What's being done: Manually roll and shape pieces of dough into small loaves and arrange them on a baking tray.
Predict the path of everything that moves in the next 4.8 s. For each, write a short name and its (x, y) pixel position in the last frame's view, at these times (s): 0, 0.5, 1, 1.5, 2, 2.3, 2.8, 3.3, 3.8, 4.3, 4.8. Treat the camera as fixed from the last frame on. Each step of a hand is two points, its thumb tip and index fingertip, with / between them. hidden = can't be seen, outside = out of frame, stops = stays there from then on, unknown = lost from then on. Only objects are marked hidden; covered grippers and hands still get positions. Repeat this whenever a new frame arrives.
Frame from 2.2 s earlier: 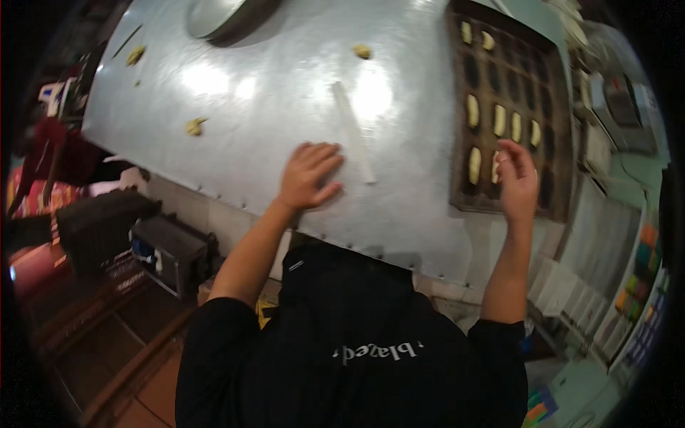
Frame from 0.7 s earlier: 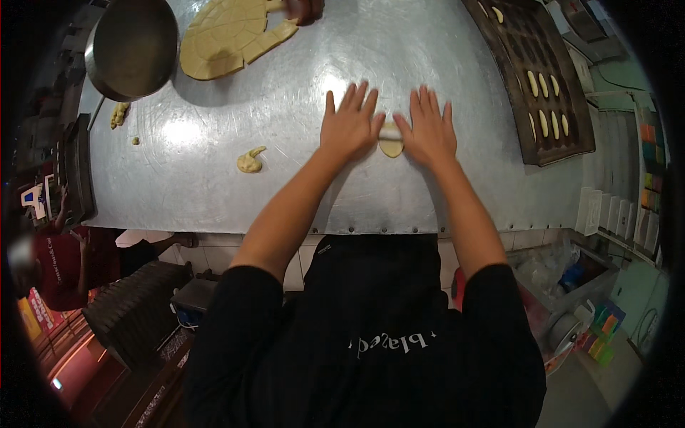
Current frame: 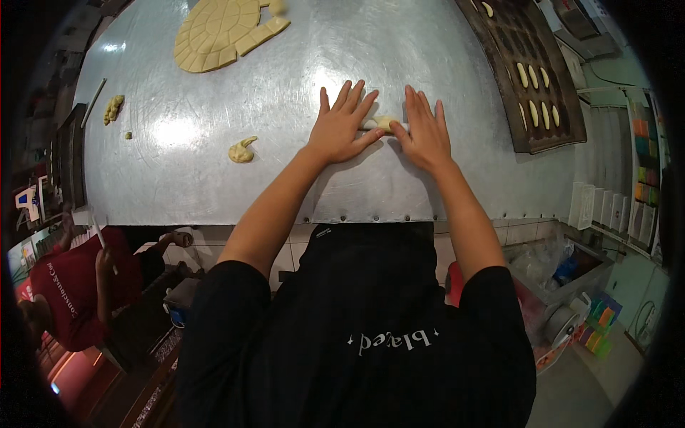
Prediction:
white rolling pin: (383, 125) (381, 126) (384, 129) (384, 130) (381, 130) (382, 130) (379, 131) (381, 133) (392, 160) (447, 134) (447, 134)
left hand: (379, 131)/(373, 92) (388, 142)/(383, 113) (391, 162)/(390, 132) (388, 139)/(385, 117) (384, 139)/(382, 117) (388, 144)/(386, 117) (387, 137)/(381, 118) (380, 112)/(376, 102) (383, 167)/(366, 126) (375, 110)/(372, 105) (379, 149)/(377, 117)
right hand: (388, 125)/(408, 89) (383, 131)/(400, 91) (382, 142)/(403, 96) (380, 143)/(400, 98) (380, 146)/(398, 101) (382, 144)/(399, 101) (381, 147)/(398, 104) (382, 147)/(398, 106) (388, 184)/(393, 155) (408, 124)/(409, 110) (389, 137)/(394, 116)

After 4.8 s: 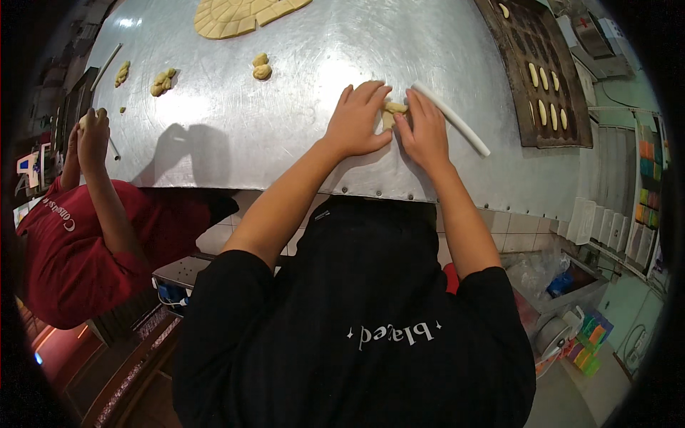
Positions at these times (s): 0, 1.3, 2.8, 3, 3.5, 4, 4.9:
white rolling pin: (454, 118) (454, 118) (462, 114) (457, 113) (454, 117) (453, 116) (364, 103)
dough piece: (393, 112) (386, 124) (572, 124) (560, 124) (558, 118) (563, 118) (574, 119)
dough piece: (564, 119) (564, 119) (564, 119) (564, 119) (564, 119) (563, 119) (450, 100)
left hand: (387, 128)/(387, 95) (351, 153)/(338, 110) (443, 161)/(438, 133) (438, 159)/(433, 134) (438, 157)/(428, 132) (436, 158)/(427, 132) (357, 150)/(356, 123)
right hand: (398, 117)/(405, 97) (363, 79)/(361, 64) (577, 130)/(580, 127) (562, 121)/(564, 118) (558, 120)/(561, 109) (553, 119)/(556, 112) (405, 67)/(412, 38)

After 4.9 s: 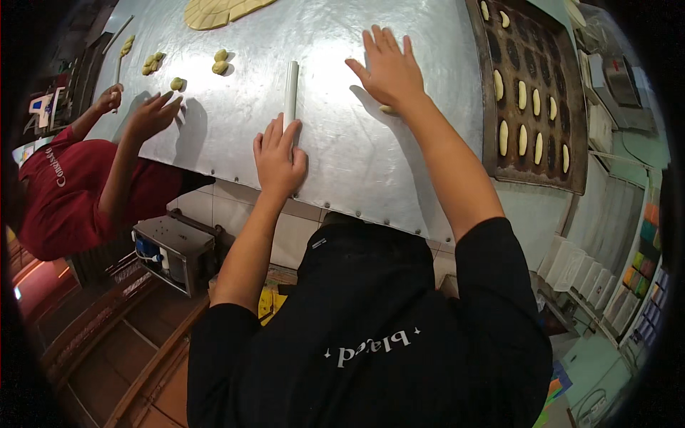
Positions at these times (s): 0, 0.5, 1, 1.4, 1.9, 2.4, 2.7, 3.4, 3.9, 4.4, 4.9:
white rolling pin: (290, 107) (302, 106) (298, 104) (277, 108) (258, 116) (260, 116) (262, 114) (268, 115) (280, 110) (373, 106) (373, 106)
dough piece: (390, 108) (387, 111) (383, 115) (430, 110) (562, 144) (562, 152) (562, 152) (550, 139) stops
dough piece: (485, 11) (485, 11) (485, 11) (485, 11) (485, 11) (485, 11) (485, 11) (485, 11) (485, 11) (485, 11) (470, 10)
left hand: (294, 150)/(296, 124) (303, 154)/(307, 126) (299, 151)/(304, 124) (282, 150)/(286, 123) (276, 142)/(271, 117) (280, 140)/(274, 117) (282, 141)/(277, 118) (287, 143)/(282, 120) (301, 140)/(287, 118) (366, 161)/(353, 121) (393, 155)/(386, 120)
right hand: (353, 69)/(370, 38) (361, 123)/(383, 86) (398, 126)/(394, 113) (416, 117)/(421, 110) (542, 148)/(545, 146) (538, 144)/(543, 145) (535, 152)/(541, 148) (533, 106)/(539, 96) (541, 111)/(549, 101) (444, 63)/(445, 55) (475, 9)/(478, 14)

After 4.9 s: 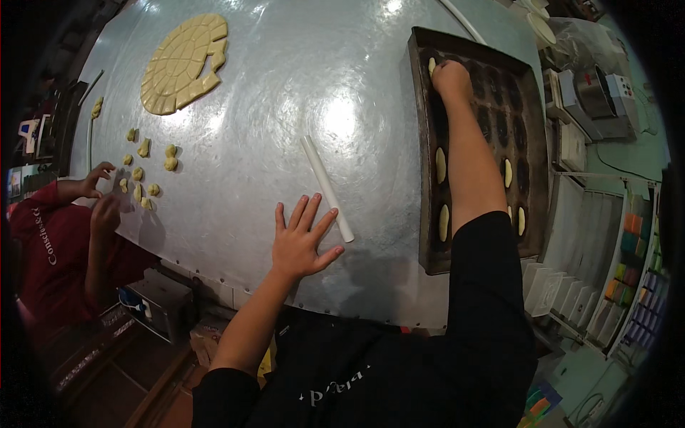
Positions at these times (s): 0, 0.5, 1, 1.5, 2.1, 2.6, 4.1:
white rolling pin: (327, 188) (327, 188) (327, 188) (327, 188) (327, 188) (327, 188) (338, 237)
right hand: (438, 65)/(441, 70) (425, 62)/(433, 64) (450, 57)/(457, 61) (454, 82)/(463, 79) (463, 77)/(468, 71) (457, 85)/(468, 75) (352, 265)/(357, 251)

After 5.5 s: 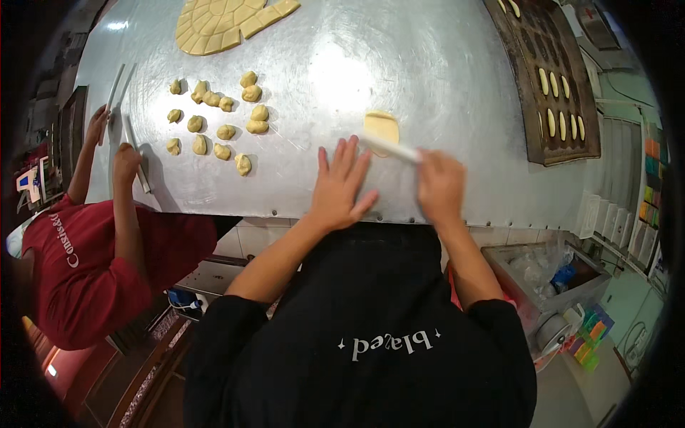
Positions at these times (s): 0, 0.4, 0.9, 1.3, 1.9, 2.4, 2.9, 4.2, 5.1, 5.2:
white rolling pin: (405, 153) (473, 116) (473, 116) (473, 116) (473, 116) (473, 116) (473, 116) (443, 143) (384, 167) (406, 154)
dough piece: (381, 131) (383, 135) (384, 152) (384, 151) (386, 149) (509, 38) (502, 40) (517, 37) stops
dough piece: (243, 164) (243, 164) (243, 164) (243, 164) (243, 164) (243, 164) (243, 164) (378, 154) stops
left hand: (376, 181)/(366, 142) (378, 123)/(378, 114) (377, 197)/(369, 153) (409, 188)/(386, 148) (369, 87)/(356, 63) (503, 22)/(512, 16) (489, 27)/(495, 29) (386, 171)/(386, 144) (380, 186)/(361, 144) (371, 188)/(360, 153)
right hand: (411, 166)/(422, 137) (391, 125)/(387, 116) (384, 179)/(398, 143) (468, 126)/(481, 103) (396, 156)/(398, 144) (510, 48)/(512, 42) (507, 43)/(512, 41) (453, 175)/(450, 158) (395, 171)/(405, 138) (417, 176)/(422, 151)

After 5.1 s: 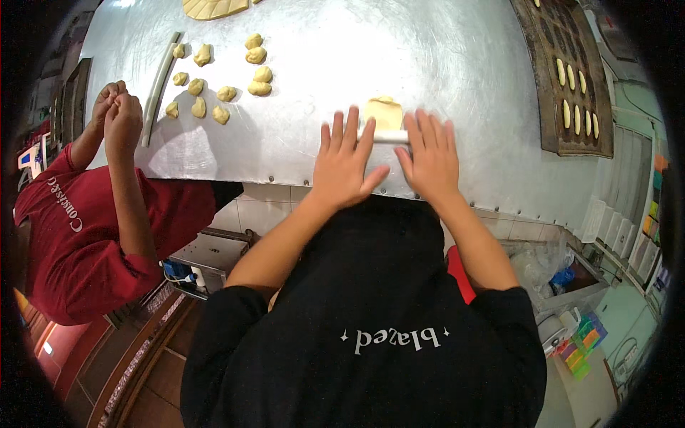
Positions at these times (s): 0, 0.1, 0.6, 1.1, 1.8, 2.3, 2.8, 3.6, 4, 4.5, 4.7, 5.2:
white rolling pin: (390, 137) (413, 127) (513, 104) (513, 104) (513, 104) (513, 104) (513, 104) (501, 103) (463, 112) (387, 129) (388, 105) (446, 91)
dough piece: (383, 116) (382, 119) (382, 123) (381, 150) (389, 133) (569, 97) (573, 81) (591, 87) stops
dough piece: (259, 88) (259, 88) (259, 88) (259, 88) (259, 88) (259, 88) (259, 88) (261, 91) (318, 103) (384, 119) (384, 120) (381, 124)
left hand: (384, 158)/(366, 113) (375, 159)/(365, 121) (375, 131)/(375, 128) (385, 179)/(376, 134) (402, 41)/(377, 13) (453, 106)/(444, 73) (470, 116)/(460, 81) (291, 74)/(268, 74) (324, 115)/(320, 96) (381, 143)/(371, 108) (379, 94)/(358, 60) (374, 126)/(372, 104)
right hand: (401, 143)/(413, 110) (423, 151)/(429, 125) (390, 127)/(389, 121) (407, 159)/(424, 125) (430, 132)/(433, 110) (566, 102)/(573, 101) (574, 82)/(577, 84) (485, 133)/(488, 111) (476, 148)/(474, 127) (403, 140)/(402, 107) (389, 94)/(412, 54) (449, 123)/(447, 104)

